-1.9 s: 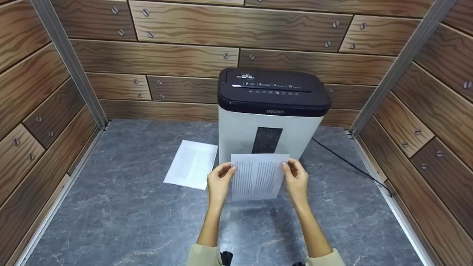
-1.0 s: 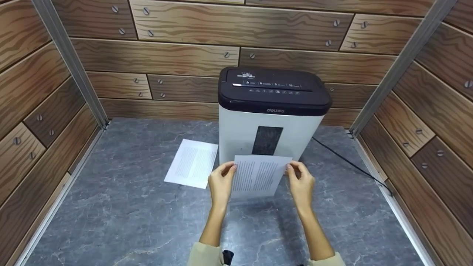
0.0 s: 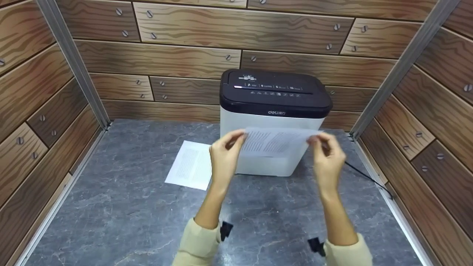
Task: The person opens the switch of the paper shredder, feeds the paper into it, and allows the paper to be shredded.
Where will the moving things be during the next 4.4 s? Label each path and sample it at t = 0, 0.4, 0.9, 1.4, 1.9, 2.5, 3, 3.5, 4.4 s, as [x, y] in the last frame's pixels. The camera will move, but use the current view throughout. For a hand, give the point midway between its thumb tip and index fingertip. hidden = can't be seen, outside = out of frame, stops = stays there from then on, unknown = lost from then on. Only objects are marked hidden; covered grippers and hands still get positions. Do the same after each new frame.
printed sheet of paper: [273, 141] [290, 113] [296, 90] [289, 90] [285, 90] [281, 91] [285, 92] [278, 93] [274, 84]
left hand: [252, 137] [265, 106] [265, 92] [262, 95] [261, 94] [260, 98] [261, 97] [258, 100] [258, 110]
right hand: [317, 140] [347, 107] [339, 100] [328, 97] [323, 99] [320, 99] [321, 100] [314, 103] [306, 112]

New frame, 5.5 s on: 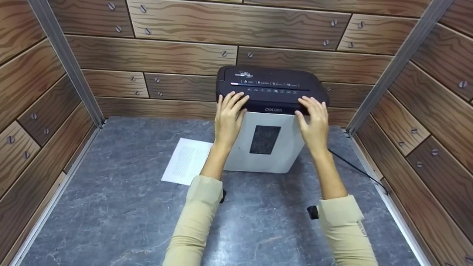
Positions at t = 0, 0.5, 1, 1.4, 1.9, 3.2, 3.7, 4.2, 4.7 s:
printed sheet of paper: [188, 161] [188, 161] [188, 161] [188, 161] [188, 161] [188, 161] [188, 163] [208, 192] [222, 200]
right hand: [302, 110] [303, 110] [303, 110] [302, 110] [303, 110] [294, 126] [252, 173] [242, 197] [250, 207]

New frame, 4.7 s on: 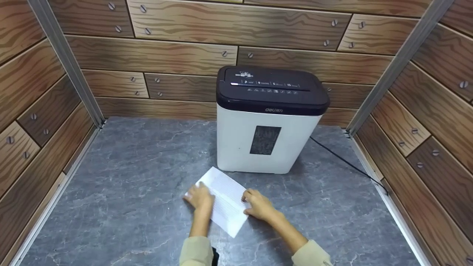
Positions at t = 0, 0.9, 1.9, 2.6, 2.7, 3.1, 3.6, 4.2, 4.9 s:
printed sheet of paper: [222, 201] [237, 192] [261, 164] [263, 159] [265, 157] [274, 139] [295, 99] [289, 83] [288, 82]
left hand: [216, 192] [229, 178] [240, 159] [242, 156] [243, 153] [248, 134] [257, 98] [256, 86] [256, 85]
right hand: [251, 207] [260, 181] [289, 163] [294, 161] [296, 159] [307, 144] [328, 100] [319, 88] [319, 85]

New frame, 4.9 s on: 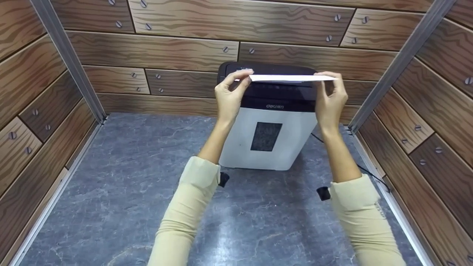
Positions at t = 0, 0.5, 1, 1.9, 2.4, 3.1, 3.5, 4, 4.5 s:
printed sheet of paper: [289, 78] [289, 76] [290, 81] [285, 89] [287, 82] [283, 79] [284, 78] [277, 84] hidden
right hand: [321, 81] [322, 77] [315, 82] [314, 81] [309, 85] [311, 83] [313, 87] [308, 92] unknown

